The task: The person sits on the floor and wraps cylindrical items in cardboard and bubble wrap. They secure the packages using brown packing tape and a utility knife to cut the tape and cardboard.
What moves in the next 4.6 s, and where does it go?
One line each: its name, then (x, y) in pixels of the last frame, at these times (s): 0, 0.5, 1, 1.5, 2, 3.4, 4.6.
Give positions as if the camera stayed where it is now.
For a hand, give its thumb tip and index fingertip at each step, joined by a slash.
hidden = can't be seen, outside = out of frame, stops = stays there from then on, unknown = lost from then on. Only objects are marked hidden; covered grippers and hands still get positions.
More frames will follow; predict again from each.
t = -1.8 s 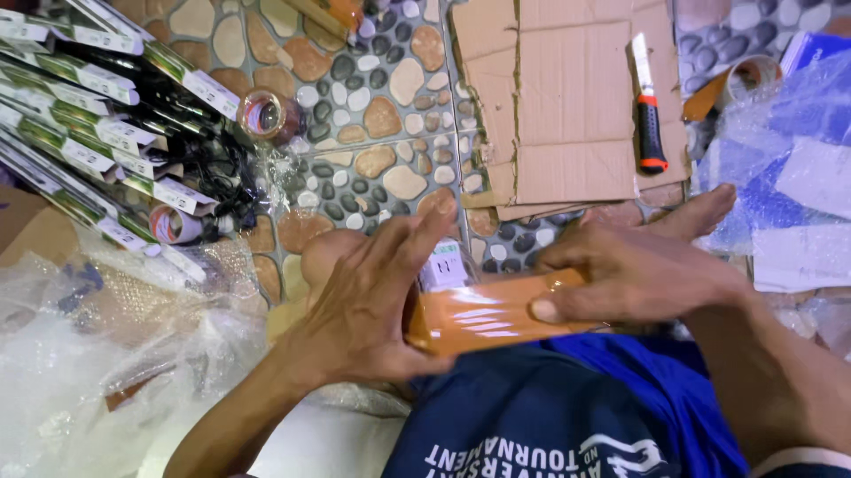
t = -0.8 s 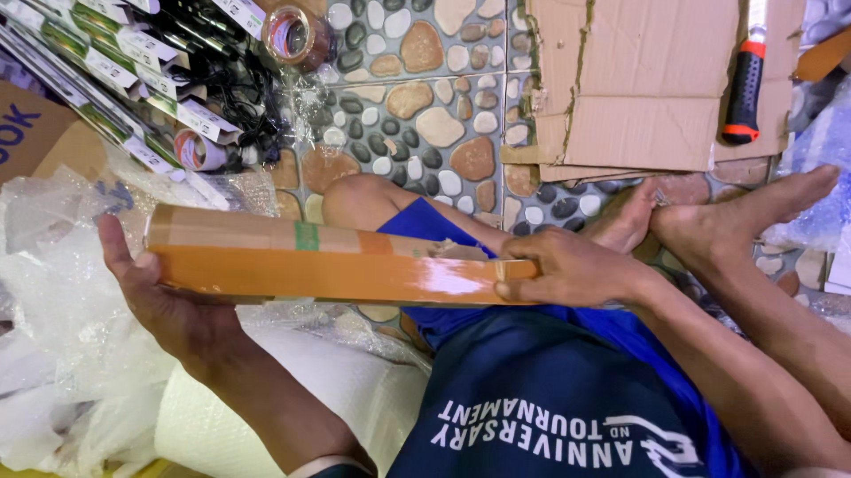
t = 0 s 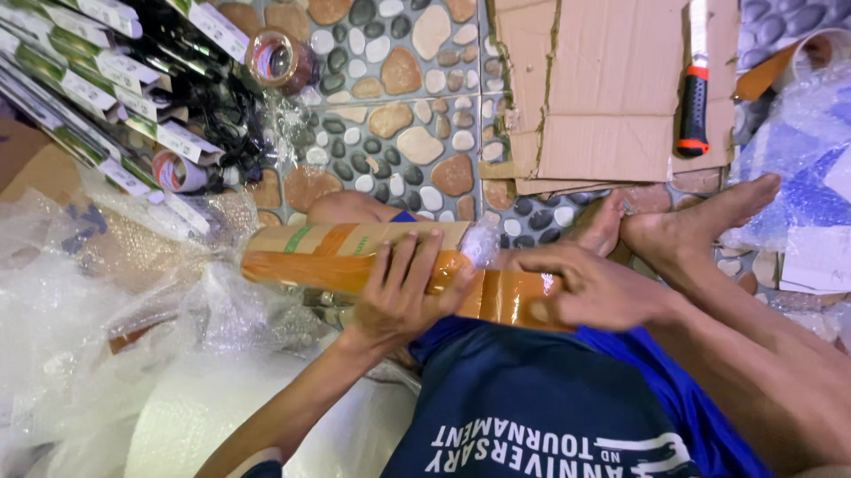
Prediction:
thick cardboard parcel covered in brown tape: (366, 259) (422, 314) (266, 307) (320, 281) (384, 281) (341, 260) (329, 231)
brown packing tape roll: (539, 299) hidden (399, 330) (483, 255) (631, 285) (513, 251) (503, 239)
left hand: (463, 285)/(478, 278) (461, 370)/(407, 312) (202, 386)/(159, 267) (194, 287)/(195, 261) (492, 350)/(459, 248) (454, 304)/(488, 247) (239, 215)/(207, 207)
right hand: (519, 321)/(522, 298) (583, 307)/(588, 297) (390, 343)/(385, 313) (463, 278)/(499, 270) (583, 296)/(599, 295) (468, 280)/(481, 274) (466, 258)/(487, 264)

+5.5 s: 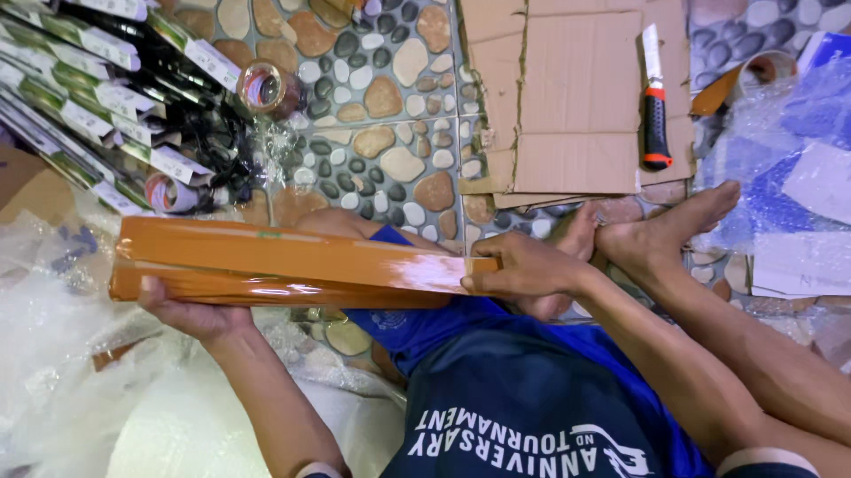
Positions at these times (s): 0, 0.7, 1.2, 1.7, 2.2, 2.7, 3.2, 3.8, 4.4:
thick cardboard parcel covered in brown tape: (282, 268) (328, 301) (499, 238) (494, 221) (485, 222) (484, 206) (591, 150) (419, 175) (429, 146)
brown packing tape roll: (485, 275) (482, 258) (655, 181) (672, 185) stops
black and red utility knife: (654, 100) (654, 100) (654, 100) (661, 84) (696, 64) (778, 189) (706, 122) (659, 79) (651, 69)
left hand: (159, 289)/(133, 246) (466, 325)/(468, 239) (627, 258)/(640, 186) (615, 244)/(635, 191) (605, 248)/(633, 192) (606, 247)/(631, 182) (574, 248)/(625, 93) (335, 124)/(323, 135) (463, 73)/(423, 39)
right hand: (463, 292)/(491, 285) (465, 272)/(481, 266) (651, 176)/(670, 190) (626, 165)/(647, 163) (678, 126)/(697, 100) (807, 213)/(829, 254) (721, 166)/(730, 152) (660, 91)/(662, 82) (618, 55)/(639, 47)

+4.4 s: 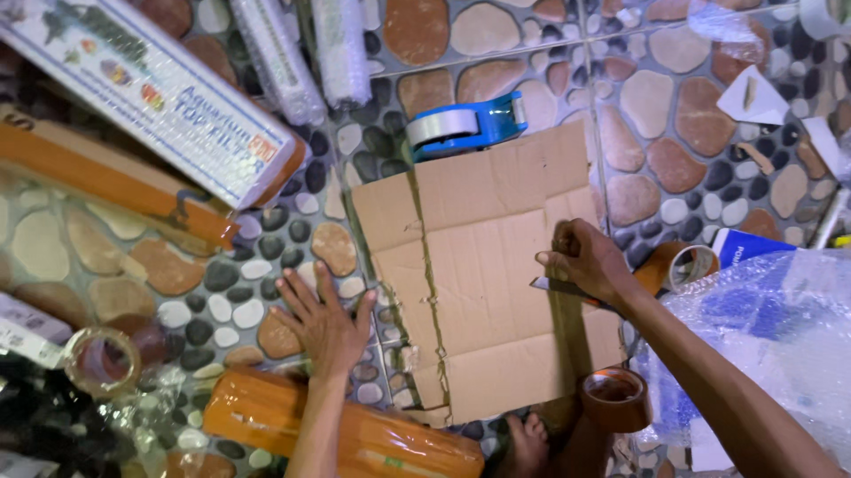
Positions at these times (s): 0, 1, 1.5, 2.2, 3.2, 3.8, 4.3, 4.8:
thick cardboard parcel covered in brown tape: (346, 432) (355, 446) (334, 453) (635, 220) (653, 139) (663, 111) stops
brown packing tape roll: (616, 398) (685, 335) (691, 344) stops
creased cardboard sheet with torn edge: (481, 276) (481, 276) (481, 276) (481, 276) (481, 276) (481, 276) (481, 276) (450, 345)
left hand: (374, 304)/(319, 272) (231, 399)/(226, 400) (225, 404)/(224, 391) (218, 405)/(183, 414) (215, 406)/(182, 414) (213, 409)/(185, 412) (217, 412)/(184, 422) outside/(444, 428)
right hand: (541, 265)/(560, 248) (659, 350)/(679, 359) outside/(416, 438) (595, 336)/(633, 311) (633, 239)/(658, 226) (532, 238)/(544, 221) (568, 310)/(600, 292) (471, 426)/(476, 410)

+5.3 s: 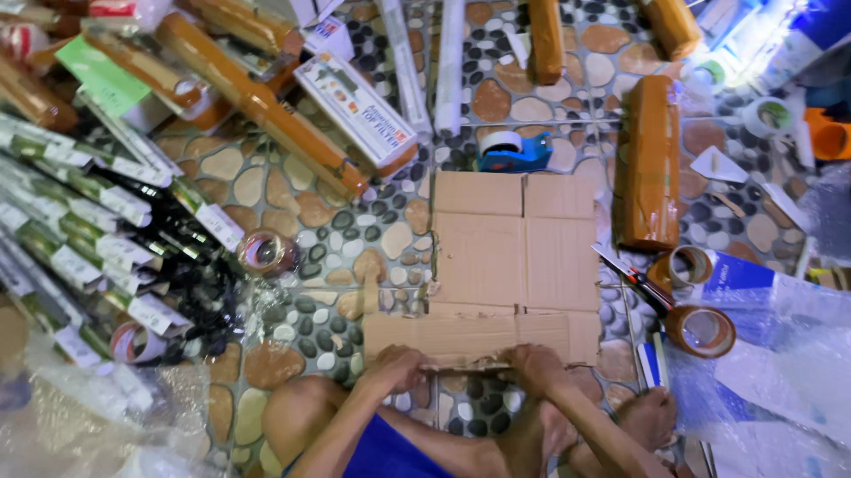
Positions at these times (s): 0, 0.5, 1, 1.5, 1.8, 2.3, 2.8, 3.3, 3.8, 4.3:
creased cardboard sheet with torn edge: (479, 340) (477, 346) (480, 343) (486, 365) (499, 373) (481, 362) (479, 353) (487, 350) (479, 360) (474, 359)
white bubble-wrapped tube: (451, 60) (451, 60) (451, 60) (451, 60) (406, 62) (448, 268) (449, 343) (442, 364) (473, 356) (505, 334)
left hand: (426, 387)/(435, 375) (432, 376)/(437, 348) (442, 380)/(444, 364) (449, 389)/(451, 381) (464, 376)/(462, 379) (463, 400)/(455, 370) (484, 396)/(473, 380) (479, 383)/(479, 344) (484, 390)/(483, 342) (495, 368)/(484, 345)
right hand: (498, 382)/(511, 366) (506, 378)/(500, 330) (503, 384)/(491, 352) (432, 157)/(443, 138) (432, 118)/(453, 102) (565, 332)/(553, 293) (494, 371)/(486, 346) (497, 385)/(493, 328) (509, 384)/(502, 343) (497, 374)/(503, 350)

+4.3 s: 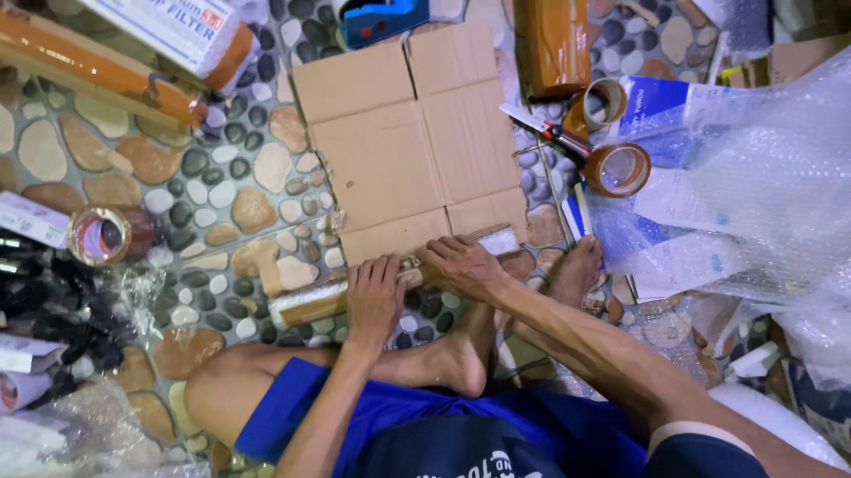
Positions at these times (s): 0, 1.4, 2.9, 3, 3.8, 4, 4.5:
brown packing tape roll: (617, 169) (579, 200) (647, 256) (695, 222) (425, 268) stops
creased cardboard sheet with torn edge: (396, 279) (387, 224) stops
white bubble-wrapped tube: (395, 276) (381, 227) (377, 229) (376, 230) (382, 227) stops
left hand: (417, 285)/(400, 265) (409, 240)/(383, 214) (416, 241)/(382, 216) (415, 242)/(382, 216) (392, 241)/(380, 216) (382, 233)/(380, 215) (381, 229)/(380, 215)
right hand: (423, 287)/(422, 261) (587, 209)/(591, 200) (610, 273)/(627, 268) (673, 229)/(690, 228) (421, 256)/(432, 265) (429, 257)/(433, 262) (417, 282)/(406, 245)

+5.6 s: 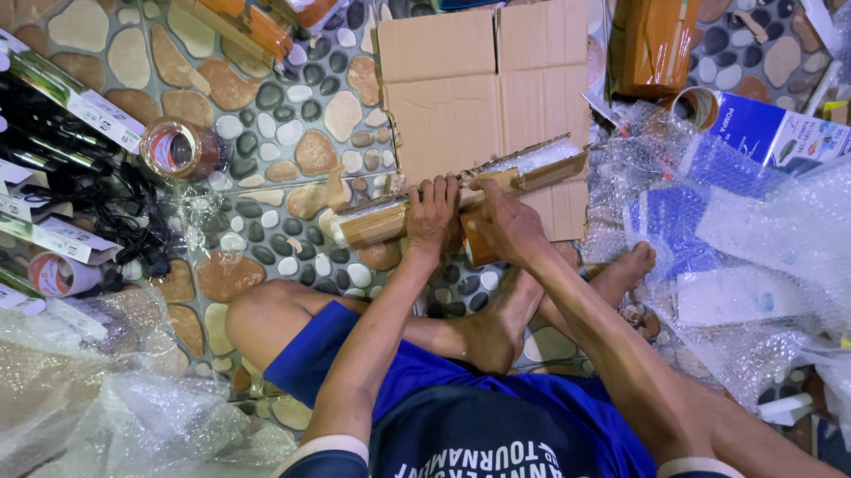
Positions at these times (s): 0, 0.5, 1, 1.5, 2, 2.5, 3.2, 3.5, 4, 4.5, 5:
brown packing tape roll: (479, 239) (479, 240) (479, 237) (479, 244) (480, 236) (473, 195) (473, 198) (469, 186) (544, 276) (433, 270) (508, 247)
creased cardboard sheet with torn edge: (457, 195) (457, 197) (460, 195) (458, 196) (453, 196) (454, 196) (446, 194) (452, 182) (511, 273) (424, 226) (410, 219)
white bubble-wrapped tube: (453, 187) (453, 189) (456, 187) (454, 188) (449, 188) (451, 193) (443, 187) (447, 182) (511, 273) (428, 232) (412, 223)
left hand: (453, 192)/(451, 181) (451, 197)/(452, 183) (451, 195)/(452, 183) (461, 207)/(451, 183) (448, 198)/(448, 181) (448, 193)/(447, 184) (458, 199)/(448, 175) (440, 187)/(451, 145) (495, 262)/(525, 293) (455, 248)/(432, 203) (442, 223)/(413, 213)
right hand: (475, 235)/(474, 197) (480, 234)/(481, 201) (479, 235)/(482, 201) (482, 233)/(451, 194) (509, 287)/(505, 276) (450, 183)/(456, 164) (461, 219)/(483, 218) (475, 223)/(474, 206) (519, 286)/(513, 274) (423, 257)/(427, 250) (488, 284)/(488, 262)

